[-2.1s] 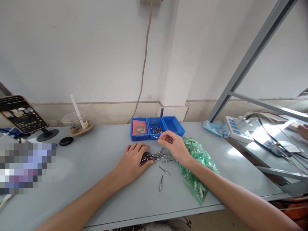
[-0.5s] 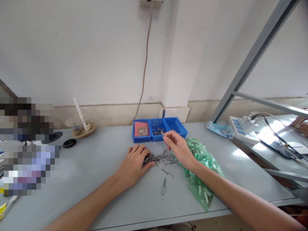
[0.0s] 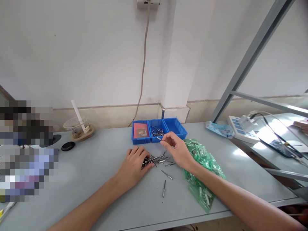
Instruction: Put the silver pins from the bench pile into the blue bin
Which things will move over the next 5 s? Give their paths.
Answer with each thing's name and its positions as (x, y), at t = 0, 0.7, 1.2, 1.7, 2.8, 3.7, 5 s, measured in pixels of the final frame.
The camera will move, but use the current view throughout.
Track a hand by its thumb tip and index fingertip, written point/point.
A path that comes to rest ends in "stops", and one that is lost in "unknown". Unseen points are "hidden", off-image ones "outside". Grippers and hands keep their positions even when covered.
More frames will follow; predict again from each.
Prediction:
right hand: (162, 141)/(164, 142) (166, 136)/(164, 141) (165, 135)/(164, 141) (163, 140)/(165, 142) (163, 140)/(165, 142) (168, 130)/(164, 133) (158, 151)/(159, 154)

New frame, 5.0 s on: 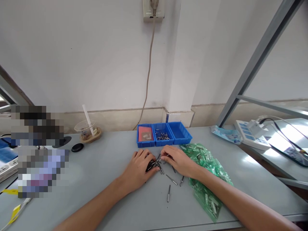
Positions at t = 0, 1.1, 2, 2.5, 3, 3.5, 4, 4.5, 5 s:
left hand: (158, 168)/(156, 162) (155, 161)/(154, 164) (154, 159)/(153, 163) (156, 161)/(154, 165) (155, 160)/(156, 162) (155, 160)/(154, 162) (155, 159)/(153, 163) stops

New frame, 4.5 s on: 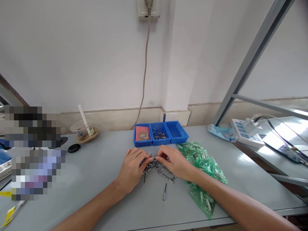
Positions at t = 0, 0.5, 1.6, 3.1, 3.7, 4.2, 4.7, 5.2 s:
silver pin: (154, 158) (154, 158) (153, 160) (154, 160) (153, 156) (152, 160) (157, 148) (162, 141)
left hand: (151, 157)/(149, 162) (150, 156)/(148, 161) (152, 161)/(151, 163) (152, 162)/(154, 164) (150, 158)/(151, 158) (152, 162)/(149, 161) (147, 154)/(145, 156) (144, 152)/(143, 156)
right hand: (157, 157)/(161, 160) (157, 157)/(161, 159) (158, 158)/(156, 163) (159, 157)/(158, 163) (158, 153)/(159, 157) (157, 156)/(157, 161) (160, 147)/(161, 148) (163, 141)/(161, 145)

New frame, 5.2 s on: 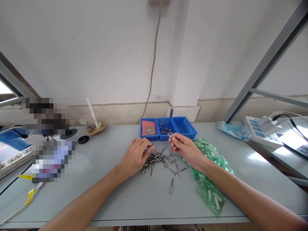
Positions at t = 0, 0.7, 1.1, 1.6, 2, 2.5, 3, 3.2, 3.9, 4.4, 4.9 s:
left hand: (152, 146)/(151, 150) (153, 149)/(148, 150) (151, 147)/(147, 148) (150, 145)/(148, 148) (149, 145)/(148, 149) (150, 144)/(147, 149) (149, 145)/(147, 149) (148, 147)/(146, 152) (149, 149)/(145, 154) (150, 150)/(146, 156) (153, 150)/(150, 153)
right hand: (172, 137)/(169, 141) (171, 140)/(171, 141) (176, 133)/(173, 136) (174, 135)/(176, 137) (172, 137)/(174, 139) (173, 137)/(172, 144) (172, 137)/(173, 145) (170, 139)/(170, 144) (172, 135)/(173, 143) (174, 133)/(170, 134) (168, 150)/(163, 148)

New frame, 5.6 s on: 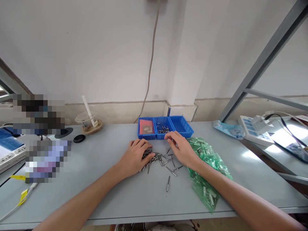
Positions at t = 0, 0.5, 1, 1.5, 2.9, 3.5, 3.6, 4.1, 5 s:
silver pin: (166, 138) (165, 141) (165, 141) (165, 141) (172, 133) (170, 132) (170, 132) (171, 134) (169, 132)
left hand: (154, 154)/(153, 150) (154, 154)/(152, 148) (155, 155)/(153, 149) (154, 155)/(154, 148) (156, 157)/(152, 145) (154, 152)/(148, 143) (153, 150)/(147, 142) (147, 144)/(146, 142) (148, 145)/(148, 143)
right hand: (170, 139)/(166, 141) (168, 141)/(164, 143) (168, 141)/(164, 143) (169, 141)/(165, 143) (172, 134)/(174, 140) (172, 134)/(171, 139) (172, 134)/(170, 139) (173, 133)/(172, 139) (173, 134)/(169, 137)

